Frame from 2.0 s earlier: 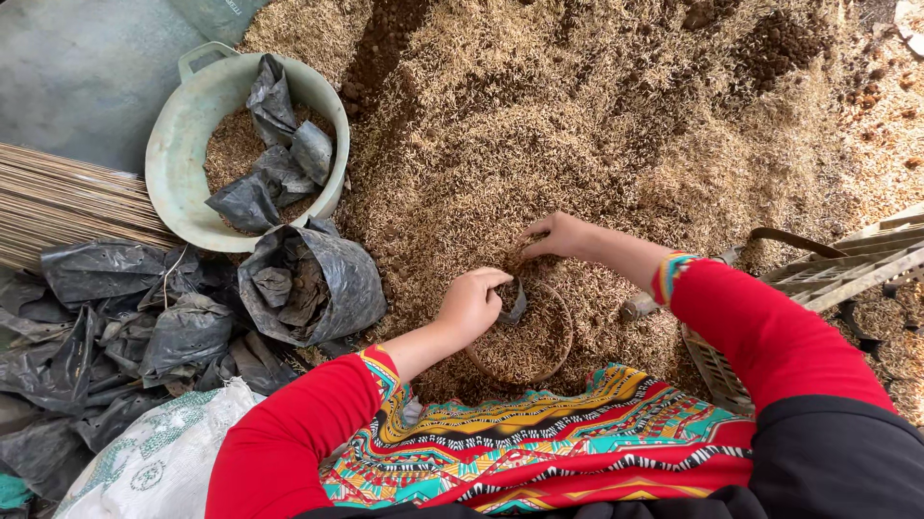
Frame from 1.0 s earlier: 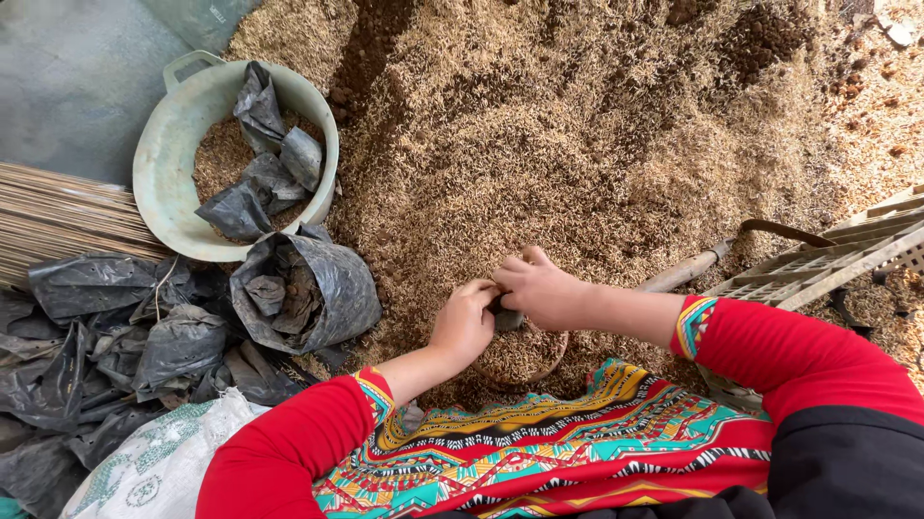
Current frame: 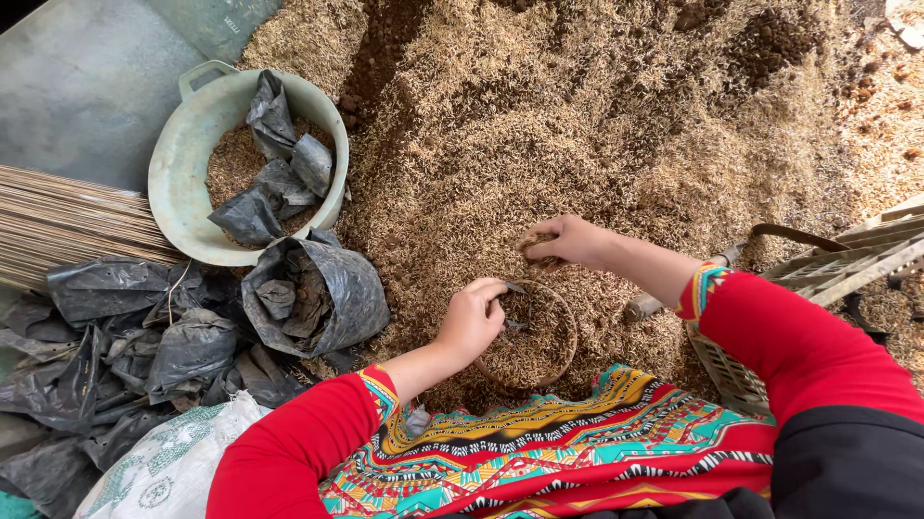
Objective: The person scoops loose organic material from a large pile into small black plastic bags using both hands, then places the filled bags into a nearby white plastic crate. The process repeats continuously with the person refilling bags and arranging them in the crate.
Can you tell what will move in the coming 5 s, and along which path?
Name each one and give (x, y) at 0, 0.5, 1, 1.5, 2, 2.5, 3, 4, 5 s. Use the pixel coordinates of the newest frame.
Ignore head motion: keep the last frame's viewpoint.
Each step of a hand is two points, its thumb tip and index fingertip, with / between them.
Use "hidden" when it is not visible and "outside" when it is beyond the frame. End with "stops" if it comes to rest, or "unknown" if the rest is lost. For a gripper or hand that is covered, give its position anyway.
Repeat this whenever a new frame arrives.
left hand: (496, 304)/(507, 291) (491, 303)/(500, 284) (496, 308)/(502, 290) (499, 342)/(506, 333) (499, 309)/(509, 292) (492, 309)/(500, 294) (491, 310)/(503, 286) (499, 316)/(483, 326) (498, 305)/(486, 296)
right hand: (527, 258)/(520, 252) (534, 325)/(519, 310) (543, 311)/(512, 298) (543, 301)/(522, 304) (529, 282)/(524, 270) (513, 299)/(501, 280) (524, 322)/(514, 314) (545, 281)/(535, 267) (549, 332)/(535, 301)

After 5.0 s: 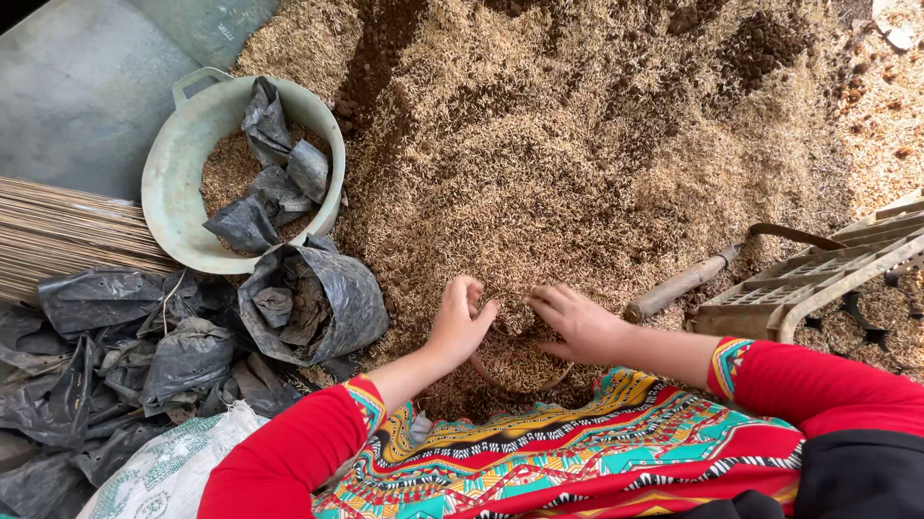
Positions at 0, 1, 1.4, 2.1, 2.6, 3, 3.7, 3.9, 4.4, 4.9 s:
small black plastic bag: (510, 316) (502, 334) (503, 336) (507, 337) (505, 333) (501, 334) (499, 305) (502, 316) (506, 319) (510, 327)
left hand: (494, 306)/(481, 297) (492, 329)/(503, 347) (494, 329)/(506, 347) (502, 334)/(514, 352) (499, 333)/(507, 353) (493, 330)/(504, 348) (496, 300)/(487, 296) (497, 303)/(498, 297) (500, 308)/(499, 295) (500, 318)/(490, 301)
right hand: (546, 334)/(531, 302) (523, 333)/(504, 323) (522, 335)/(497, 322) (531, 335)/(507, 325) (530, 332)/(508, 325) (525, 335)/(505, 326) (521, 297)/(515, 285) (509, 311)/(508, 302) (513, 308)/(521, 311) (513, 314)/(506, 293)

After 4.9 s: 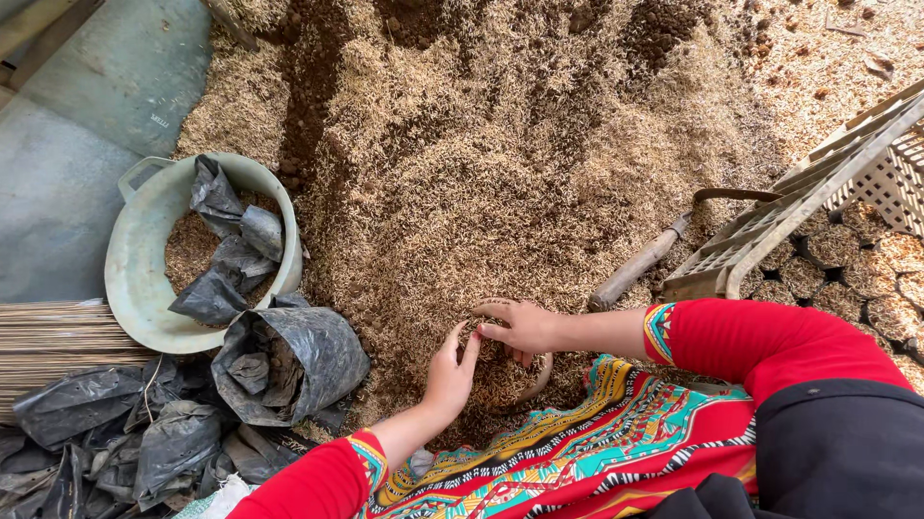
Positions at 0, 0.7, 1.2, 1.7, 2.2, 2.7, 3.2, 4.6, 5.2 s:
small black plastic bag: (489, 343) (514, 319) outside outside outside hidden hidden hidden hidden
left hand: (477, 336)/(466, 323) (479, 312)/(484, 314) (518, 315)/(513, 303) (523, 320)/(520, 296) (434, 327)/(423, 311) (412, 387)/(393, 404) (391, 360)/(383, 356) (408, 201)/(402, 217) (392, 174)/(400, 191)
right hand: (486, 330)/(478, 312) (523, 302)/(532, 309) outside outside outside outside (560, 342)/(523, 297) (440, 205)/(459, 188) (456, 153)/(467, 150)

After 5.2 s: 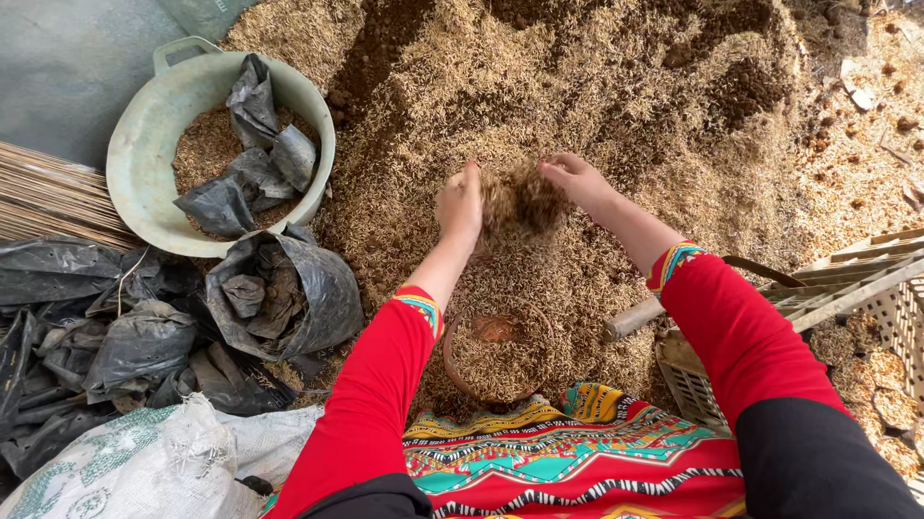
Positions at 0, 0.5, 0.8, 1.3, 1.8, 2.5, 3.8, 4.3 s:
left hand: (471, 168)/(462, 185) (462, 243)/(435, 255) (477, 218)/(452, 240) (523, 189)/(478, 205) (487, 201)/(458, 196) (486, 208)/(487, 204) (492, 203)/(477, 208) (512, 188)/(495, 191)
right hand: (543, 170)/(548, 169) (534, 244)/(560, 234) (522, 227)/(522, 235) (534, 194)/(552, 199) (541, 199)/(562, 182) (550, 195)/(557, 211) (532, 188)/(537, 179) (531, 190)/(533, 158)

